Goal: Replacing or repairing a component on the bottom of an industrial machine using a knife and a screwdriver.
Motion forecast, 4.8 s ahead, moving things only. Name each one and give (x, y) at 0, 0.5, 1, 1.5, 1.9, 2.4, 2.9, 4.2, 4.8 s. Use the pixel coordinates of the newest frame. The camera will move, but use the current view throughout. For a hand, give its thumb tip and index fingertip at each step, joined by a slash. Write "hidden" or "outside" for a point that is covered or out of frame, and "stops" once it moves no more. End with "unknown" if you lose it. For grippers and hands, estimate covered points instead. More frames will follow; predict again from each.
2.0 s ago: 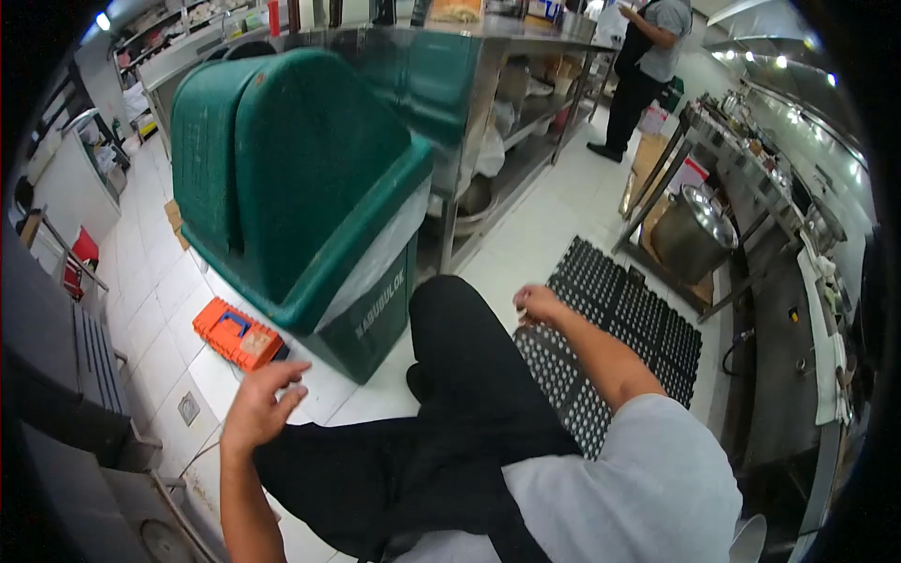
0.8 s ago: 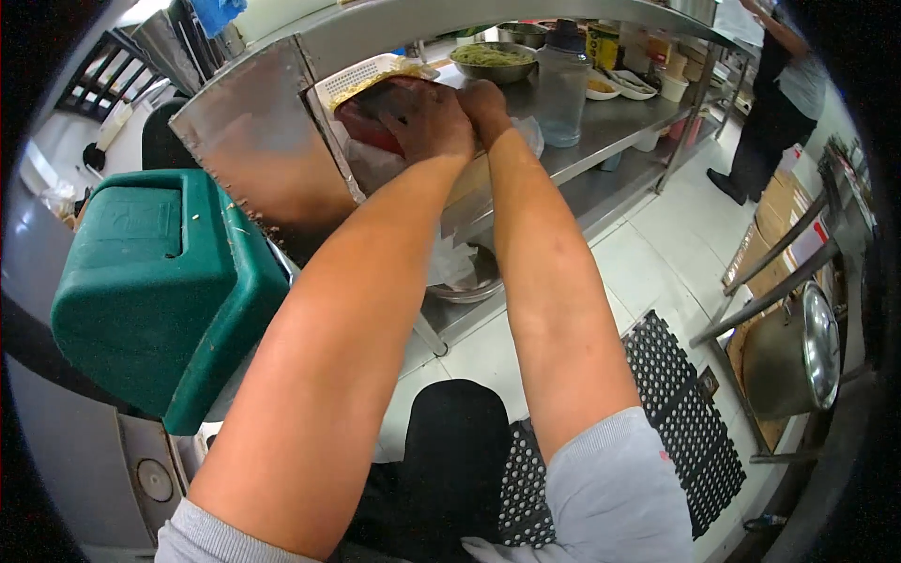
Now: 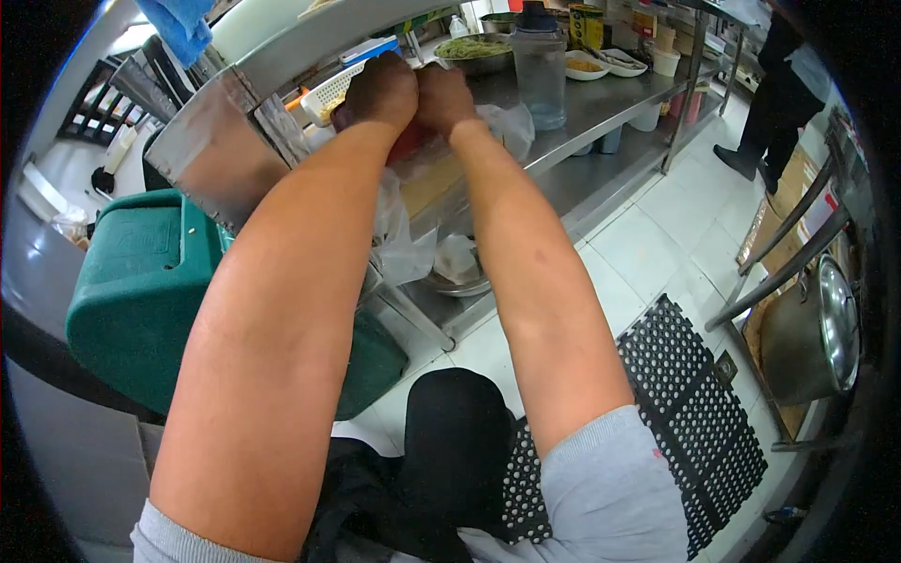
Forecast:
green and white twine bundle: hidden hidden (513, 104) (454, 368) (225, 453) (215, 454) (188, 474) (181, 502) (183, 498)
dark red container lid: (358, 107) (331, 112) (360, 111) (324, 114) hidden hidden hidden hidden hidden
left hand: (400, 71)/(397, 68) (387, 73)/(374, 81) (429, 111)/(417, 99) (436, 396)/(445, 358) (220, 464)/(214, 420) (215, 467)/(210, 450) (184, 476)/(182, 470) (189, 508)/(178, 503) (186, 503)/(178, 494)
right hand: (407, 97)/(408, 87) (389, 101)/(402, 97) (513, 113)/(513, 119) (433, 362)/(439, 338) (233, 442)/(232, 436) (228, 455)/(220, 450) (193, 463)/(193, 460) (180, 492)/(178, 489) (180, 483)/(182, 480)

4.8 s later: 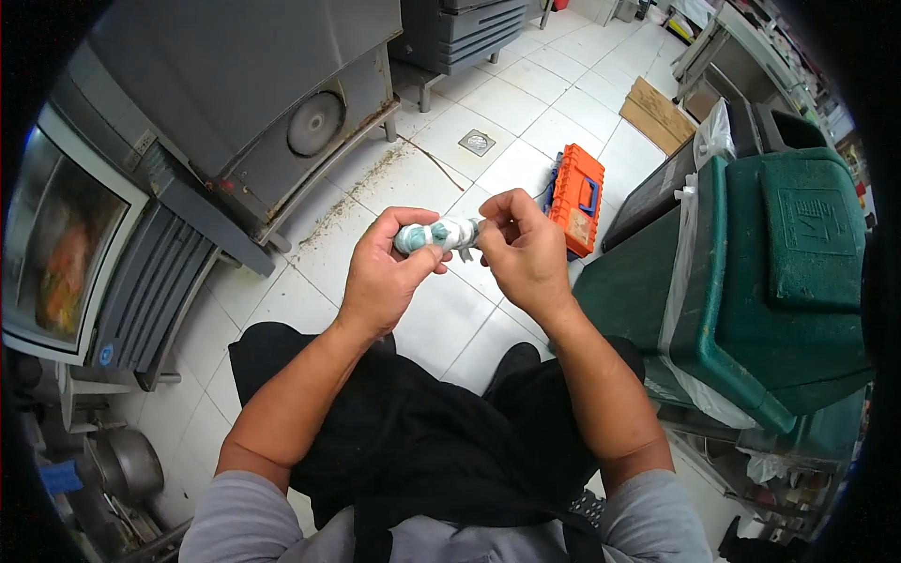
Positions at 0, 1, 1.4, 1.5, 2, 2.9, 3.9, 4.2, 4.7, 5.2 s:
green and white twine bundle: (439, 235) (429, 234) (443, 239) (456, 249) (428, 236) (392, 201) (255, 177) (396, 244) (379, 284) (234, 175)
left hand: (438, 250)/(438, 219) (441, 260)/(435, 225) (448, 245)/(442, 224) (466, 253)/(461, 241) (405, 228)/(406, 223) (372, 200)/(373, 196) (229, 182)/(231, 180) (369, 242)/(367, 232) (366, 307)/(373, 282) (245, 223)/(251, 195)
right hand: (479, 228)/(482, 227) (461, 247)/(473, 248) (486, 225)/(488, 234) (506, 205)/(515, 208) (572, 179)/(567, 173) (435, 284)/(436, 301) (676, 175)/(669, 159) (486, 244)/(493, 169) (480, 216)/(452, 227) (570, 172)/(556, 179)

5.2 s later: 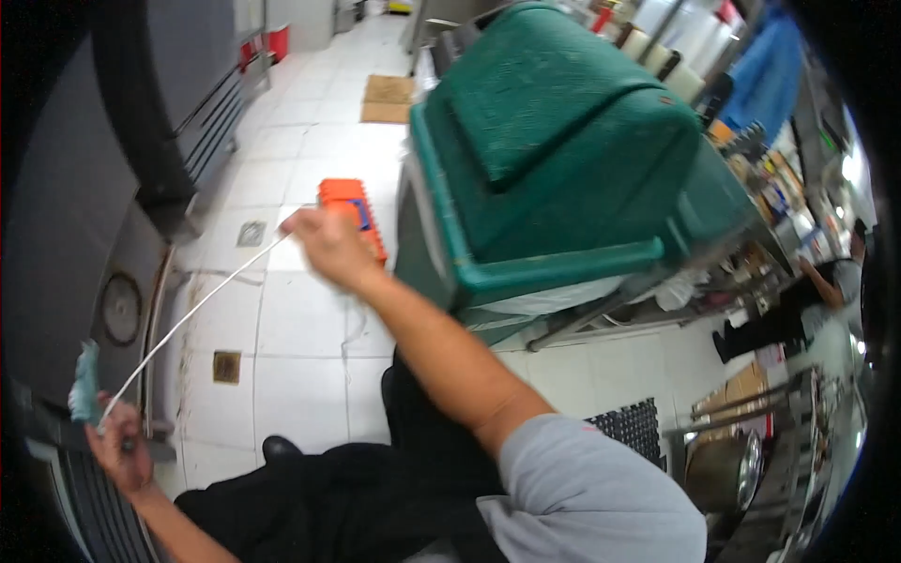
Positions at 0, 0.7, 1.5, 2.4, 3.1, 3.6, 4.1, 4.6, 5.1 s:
green and white twine bundle: (87, 387) (201, 413) (245, 421) (189, 333) (85, 285) (132, 353) (254, 400) (227, 394) (265, 421)
long black-handled knife: (711, 106) (711, 106) (729, 122) (778, 157) (327, 411) (295, 378) (265, 388) (260, 386) (285, 351)
left hand: (119, 418)/(112, 392) (173, 387)/(192, 404) (235, 410)/(232, 408) (173, 314)/(169, 313) (72, 256)/(69, 266) (119, 344)/(110, 350) (242, 381)/(225, 354) (204, 370)/(170, 354) (240, 391)/(244, 379)
right hand: (296, 222)/(294, 234) (600, 268)/(588, 230) (749, 101)/(743, 101) (785, 211)/(762, 199) (375, 487)/(362, 472) (333, 458)/(304, 437) (319, 473)/(281, 447) (329, 480)/(286, 458) (315, 431)/(287, 407)

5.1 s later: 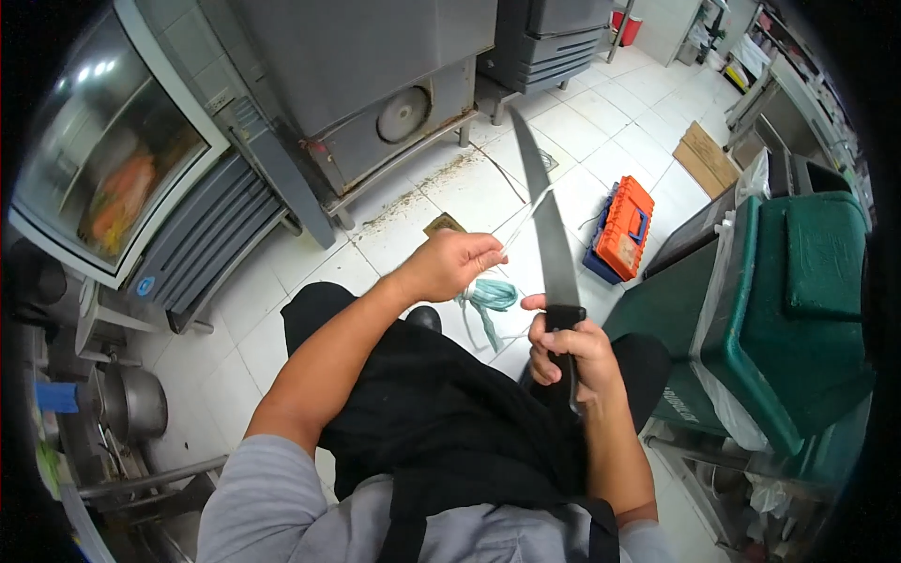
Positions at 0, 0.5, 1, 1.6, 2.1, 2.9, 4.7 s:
green and white twine bundle: (491, 296) (497, 292) (440, 260) (526, 243) (397, 246) (450, 276) (344, 240)
long black-handled knife: (558, 265) (553, 278) (680, 298) (561, 220) (611, 249) (590, 227) hidden
cut length of white twine: hidden hidden (469, 312) (550, 160) (522, 345) (529, 327) (487, 252)
left hand: (499, 258)/(505, 253) (496, 269)/(492, 266) (436, 234)/(436, 241) (530, 196)/(539, 202) (386, 217)/(384, 214) (453, 243)/(449, 241) (354, 207)/(353, 209)
right hand: (549, 338)/(532, 303) (540, 337)/(532, 314) (642, 372)/(638, 338) (526, 287)/(529, 255) (569, 272)/(582, 263) (554, 271)/(567, 255) (491, 245)/(490, 233)

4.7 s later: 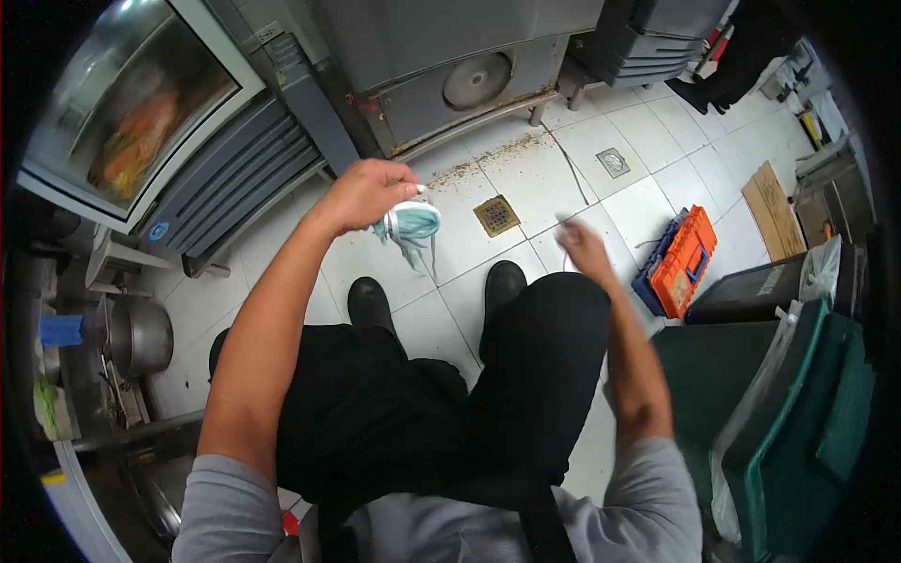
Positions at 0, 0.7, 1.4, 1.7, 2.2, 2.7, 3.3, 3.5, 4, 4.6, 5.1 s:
green and white twine bundle: (410, 222) (432, 184) (431, 170) (427, 176) (450, 165) (441, 154) (424, 131) (427, 130) (426, 138) stops
cut length of white twine: (566, 258) (488, 227) hidden hidden hidden hidden hidden hidden hidden hidden hidden
left hand: (430, 186)/(428, 185) (428, 160)/(431, 168) (426, 144)/(426, 151) (418, 143)/(418, 143) (437, 138)/(442, 143) (430, 123)/(431, 126) (416, 99)/(406, 108) (414, 100)/(406, 106) (416, 101)/(406, 108) stops
right hand: (573, 252)/(575, 237) (441, 175)/(440, 168) (428, 144)/(430, 150) (424, 142)/(430, 146) (443, 141)/(442, 141) (436, 121)/(439, 122) (428, 95)/(434, 97) (426, 96)/(432, 98) (423, 105)/(430, 104) (431, 104)/(438, 104) (425, 95)/(428, 97)

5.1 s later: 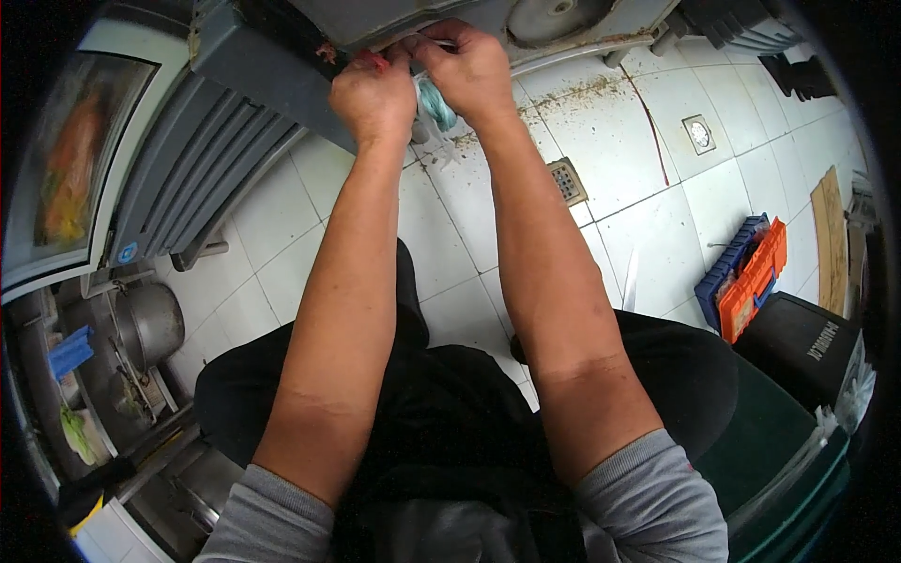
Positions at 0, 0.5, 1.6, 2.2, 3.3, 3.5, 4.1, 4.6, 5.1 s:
green and white twine bundle: (434, 104) (444, 113) (468, 306) (453, 304) (445, 309) (439, 319) (440, 322) (455, 280) (437, 94)
left hand: (405, 42)/(391, 62) (415, 56)/(407, 61) (466, 252)/(457, 257) (445, 239)/(457, 239) (443, 256)/(443, 257) (446, 268)/(447, 274) (452, 283)/(452, 288) (448, 233)/(445, 234) (407, 52)/(395, 61)
right hand: (423, 35)/(429, 37) (435, 42)/(441, 36) (482, 262)/(488, 257) (466, 251)/(476, 236) (489, 256)/(475, 218) (447, 291)/(439, 247) (450, 288)/(450, 270) (461, 242)/(462, 241) (431, 42)/(441, 39)

